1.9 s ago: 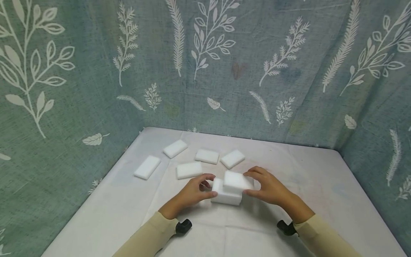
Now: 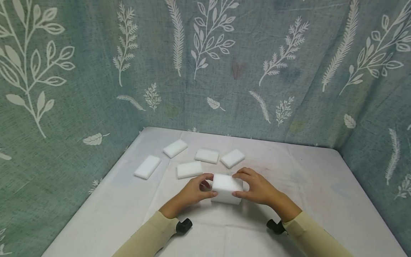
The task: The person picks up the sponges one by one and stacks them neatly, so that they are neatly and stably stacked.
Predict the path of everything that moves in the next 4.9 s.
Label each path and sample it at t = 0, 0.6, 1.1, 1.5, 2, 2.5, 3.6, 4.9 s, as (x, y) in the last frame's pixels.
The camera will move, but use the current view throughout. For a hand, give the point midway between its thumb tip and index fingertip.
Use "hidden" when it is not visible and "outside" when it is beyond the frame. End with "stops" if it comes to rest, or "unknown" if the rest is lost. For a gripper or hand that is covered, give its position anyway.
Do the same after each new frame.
right hand: (224, 186) (225, 186) (225, 186) (225, 186) (225, 186) (226, 186) (226, 186) (236, 159)

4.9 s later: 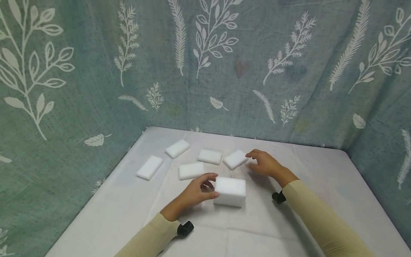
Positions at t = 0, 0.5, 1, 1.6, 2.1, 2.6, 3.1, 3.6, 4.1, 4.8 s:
white rectangular sponge: (235, 159) (236, 159) (234, 160) (235, 159) (238, 160) (242, 162) (245, 167) stops
right hand: (239, 161) (236, 156) (234, 155) (233, 156) (234, 159) (238, 162) (241, 167) (243, 168) stops

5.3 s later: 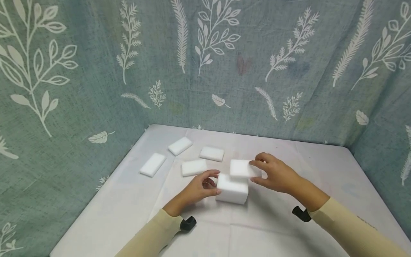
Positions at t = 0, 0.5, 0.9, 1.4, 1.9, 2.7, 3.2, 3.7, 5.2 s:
white rectangular sponge: (245, 169) (241, 174) (237, 177) (234, 180) stops
right hand: (243, 172) (239, 176) (235, 180) (232, 182) stops

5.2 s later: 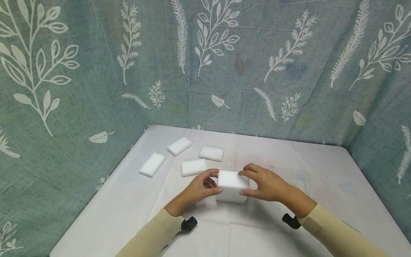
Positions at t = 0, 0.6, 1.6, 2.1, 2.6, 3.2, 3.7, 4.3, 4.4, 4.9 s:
white rectangular sponge: (211, 153) (211, 153) (211, 153) (211, 153) (211, 153) (212, 154) (212, 154) (216, 155) (216, 154) (223, 155)
right hand: (231, 184) (231, 178) (228, 155) (223, 155) (219, 156) (213, 159) (211, 160) (216, 159) (217, 159) (225, 159)

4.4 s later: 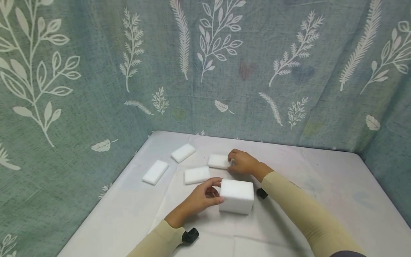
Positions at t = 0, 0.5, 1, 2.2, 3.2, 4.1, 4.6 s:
white rectangular sponge: (220, 161) (227, 163) (233, 166) (244, 167) (240, 179) (238, 185) (237, 186)
right hand: (221, 166) (229, 166) (235, 171) (247, 172) (246, 183) (242, 189) (241, 190)

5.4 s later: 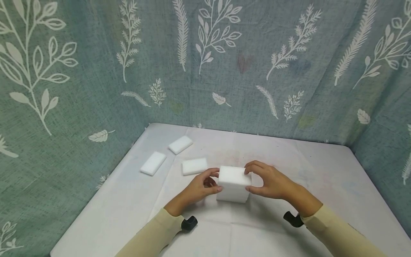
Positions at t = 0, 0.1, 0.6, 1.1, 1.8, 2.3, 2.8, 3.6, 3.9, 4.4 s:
left hand: (213, 179) (213, 179) (214, 179) (213, 179) (211, 180) (196, 175) (181, 167) (181, 169) (181, 169) (185, 163)

